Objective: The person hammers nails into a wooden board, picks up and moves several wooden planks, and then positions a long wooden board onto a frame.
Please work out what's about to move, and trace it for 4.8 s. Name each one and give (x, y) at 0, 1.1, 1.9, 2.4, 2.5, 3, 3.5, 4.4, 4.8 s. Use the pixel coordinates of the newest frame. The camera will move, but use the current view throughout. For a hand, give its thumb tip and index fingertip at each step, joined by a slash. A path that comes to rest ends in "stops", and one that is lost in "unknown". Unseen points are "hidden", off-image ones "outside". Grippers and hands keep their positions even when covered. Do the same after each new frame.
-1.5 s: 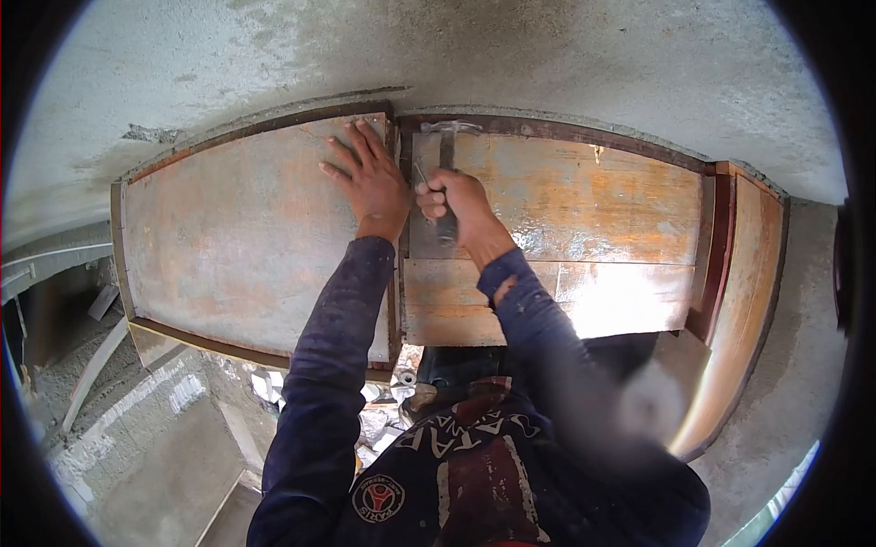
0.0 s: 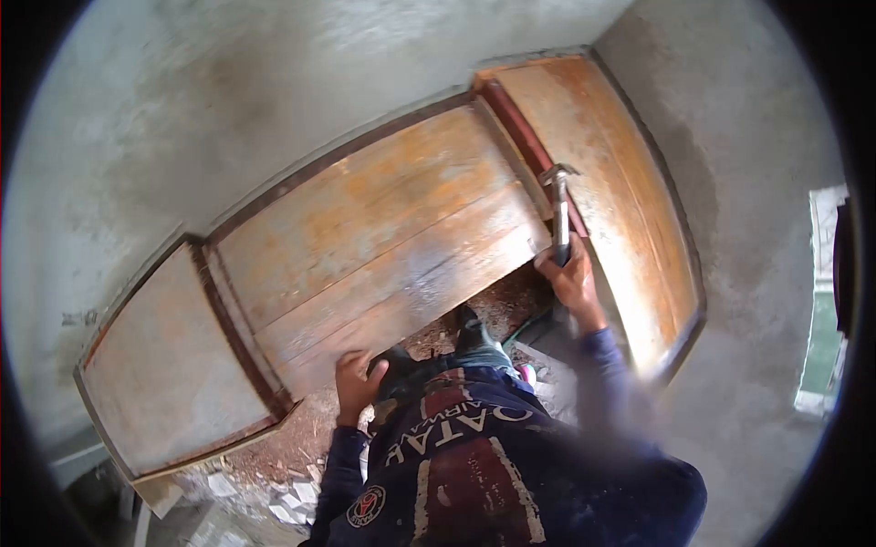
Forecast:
claw hammer: (560, 219) (624, 215) hidden hidden hidden hidden hidden hidden hidden
left hand: (379, 358)/(367, 350) (464, 407)/(460, 406) outside outside outside outside outside outside outside
right hand: (543, 261)/(554, 247) (626, 237)/(637, 224) (454, 428)/(438, 420) (392, 466)/(381, 458) (377, 469)/(367, 461) (336, 485)/(328, 475) (362, 491)/(353, 482) (367, 494)/(358, 488) (358, 494)/(349, 487)

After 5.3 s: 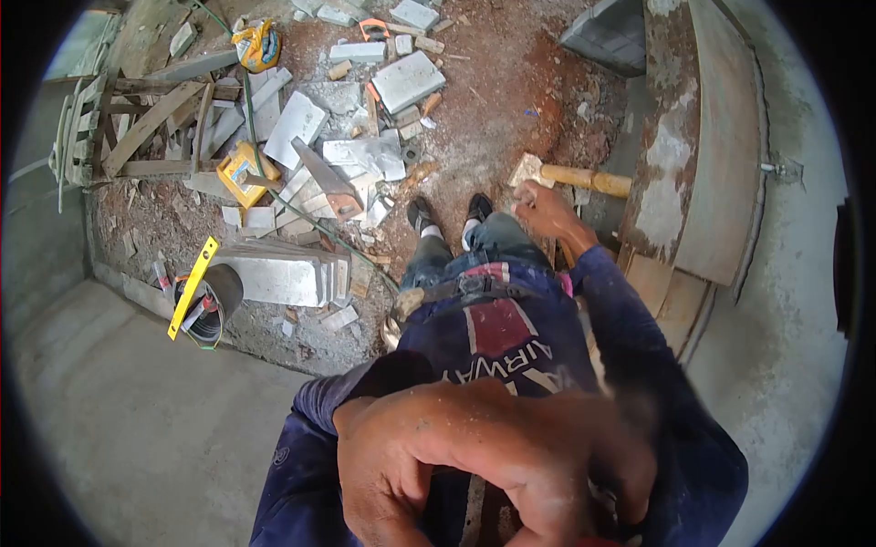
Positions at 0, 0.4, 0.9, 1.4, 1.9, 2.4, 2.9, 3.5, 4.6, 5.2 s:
clear plastic bag: (383, 155) (383, 155) (383, 155) (383, 155) (383, 155) (383, 155) (383, 155) (373, 160) (335, 141) (335, 141)
left hand: outside outside (225, 497)/(307, 488) (412, 194)/(388, 181) (476, 179)/(446, 196) (475, 181)/(456, 197) (416, 206)/(413, 218) (369, 164)/(353, 168) (356, 171)/(343, 178) (421, 200)/(421, 212)
right hand: (516, 208)/(520, 194) (514, 213)/(520, 201) (518, 211)/(524, 204) (496, 118)/(502, 117) (435, 46)/(435, 40) (427, 52)/(427, 44) (472, 119)/(470, 113) (418, 149)/(427, 143) (395, 151)/(402, 149) (477, 108)/(479, 102)

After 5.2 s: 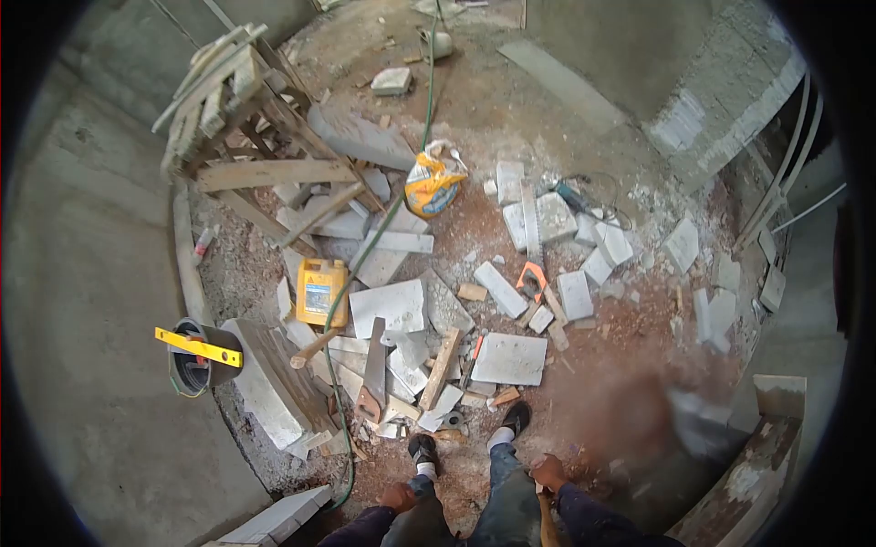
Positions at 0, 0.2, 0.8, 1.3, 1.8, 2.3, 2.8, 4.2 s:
left hand: (419, 497)/(412, 497) (459, 473)/(450, 470) (427, 462)/(425, 457) (394, 444)/(393, 440) (504, 399)/(500, 393) (545, 378)/(538, 377) (638, 283)/(636, 281) (657, 226)/(652, 232)
right hand: (528, 472)/(536, 463) (542, 468)/(542, 453) (590, 489)/(588, 480) (520, 546)/(520, 542) (571, 513)/(569, 510) (701, 434)/(698, 431) (745, 326)/(741, 323) (623, 51)/(620, 53)

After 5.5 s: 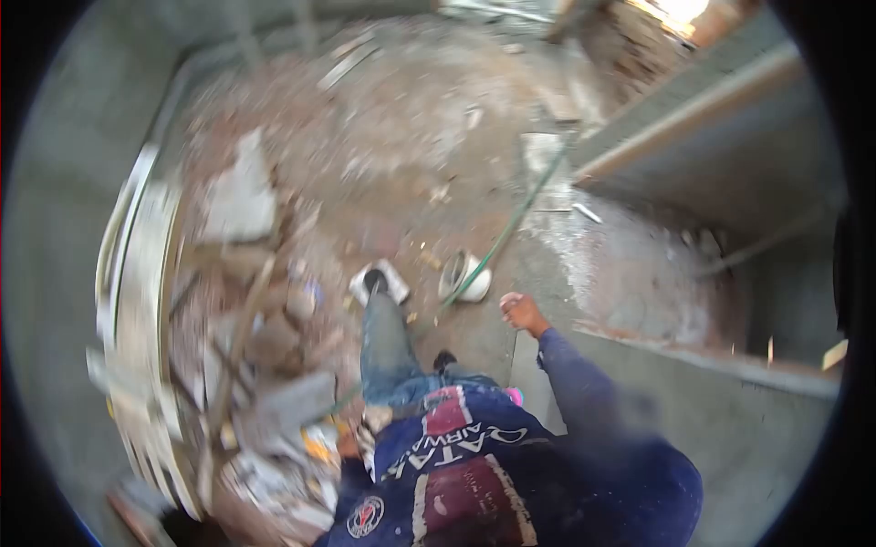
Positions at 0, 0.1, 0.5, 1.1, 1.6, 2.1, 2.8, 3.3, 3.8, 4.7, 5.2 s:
left hand: (360, 435)/(356, 428) (341, 415)/(340, 407) (283, 136)/(286, 139) (432, 77)/(430, 81) (569, 4)/(566, 4) (568, 38)/(559, 39) (607, 26)/(604, 28) (639, 5)/(636, 5) (644, 18)/(642, 19) outside outside
right hand: (502, 305)/(500, 304) (502, 293)/(500, 294) (512, 247)/(513, 247) (598, 88)/(597, 92) (623, 106)/(621, 107) (666, 84)/(664, 85) (672, 45)/(669, 48) (688, 69)/(687, 70) (674, 13)/(672, 15) outside/(667, 1) outside

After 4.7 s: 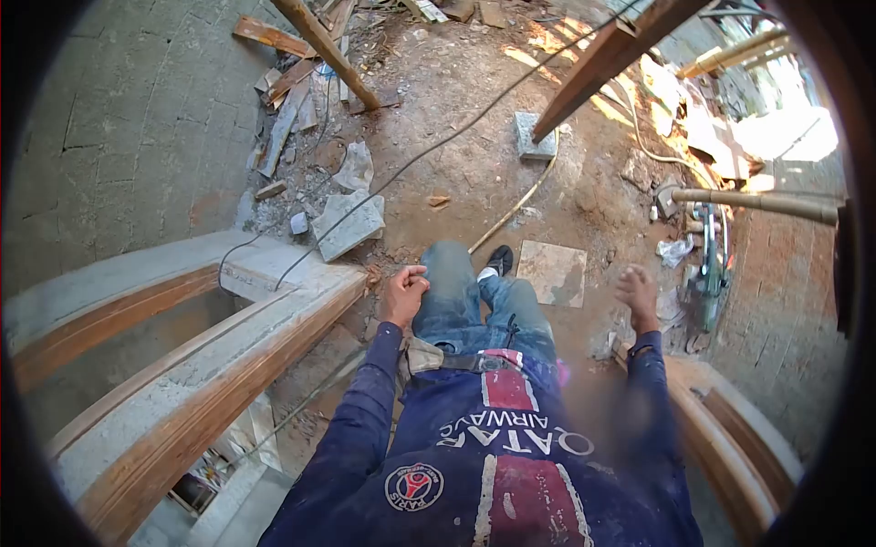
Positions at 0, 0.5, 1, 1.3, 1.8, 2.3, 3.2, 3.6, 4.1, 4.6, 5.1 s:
short grey wooden plank: hidden (345, 68) (345, 68) (345, 68) (345, 68) (346, 64) (418, 38) (426, 30) (404, 15) (404, 7) (419, 7)
long tan plank with pale face: hidden hidden (340, 16) (340, 16) (340, 16) (340, 16) (340, 30) (349, 26) (352, 23) (360, 42) (362, 47)
black electrical cable: (452, 137) (507, 175) (447, 219) (317, 260) stops
left hand: (422, 279)/(423, 269) (390, 178)/(387, 174) (344, 94)/(345, 95) (370, 35)/(371, 39) (380, 54)/(374, 59) (352, 77)/(338, 78) (337, 55)/(326, 55) (350, 42)/(344, 47) (344, 26)/(364, 27) (340, 58)/(329, 61) (328, 44)/(323, 47)
right hand: (626, 271)/(622, 271) (476, 140)/(485, 144) (385, 54)/(380, 87) outside/(400, 16) (452, 30)/(453, 36) (437, 21)/(444, 11) (427, 38)/(436, 39) (433, 32)/(442, 30) (405, 13)/(412, 17) (402, 4)/(409, 3) (419, 2)/outside

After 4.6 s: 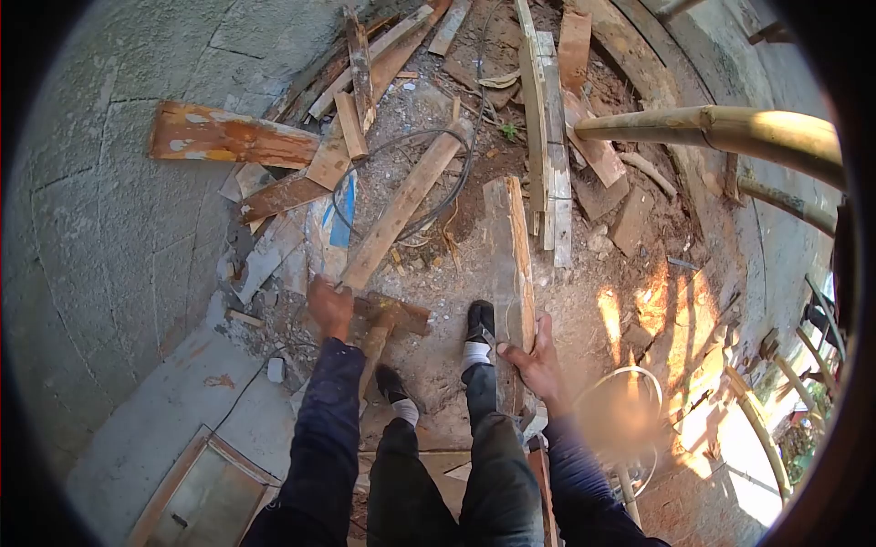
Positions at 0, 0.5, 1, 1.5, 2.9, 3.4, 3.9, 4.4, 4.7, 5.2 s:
short grey wooden plank: (511, 294) (541, 315) (535, 323) (527, 319) (512, 319) (435, 340) (429, 151) stops
pale weathered wooden plank: (372, 59) (372, 59) (349, 75) (356, 78) (366, 133) stops
black electrical cable: (299, 464) (299, 464) (299, 464) (299, 464) (299, 464) (299, 464) (299, 464) (390, 422) (427, 402) (433, 450)
left hand: (354, 288)/(335, 281) (341, 225)/(331, 218) (322, 106)/(320, 113) (326, 107)/(323, 112) (431, 311)/(422, 304) (374, 360)/(373, 359) (419, 502)/(410, 492) outside/(350, 546) outside outside
right hand: (504, 348)/(523, 317) (534, 356)/(554, 322) (531, 364)/(545, 341) (520, 356)/(535, 339) (489, 338)/(508, 329) (387, 398)/(394, 367) (476, 521)/(477, 500) (390, 533)/(373, 520) (423, 513)/(415, 502) (432, 541)/(425, 525)

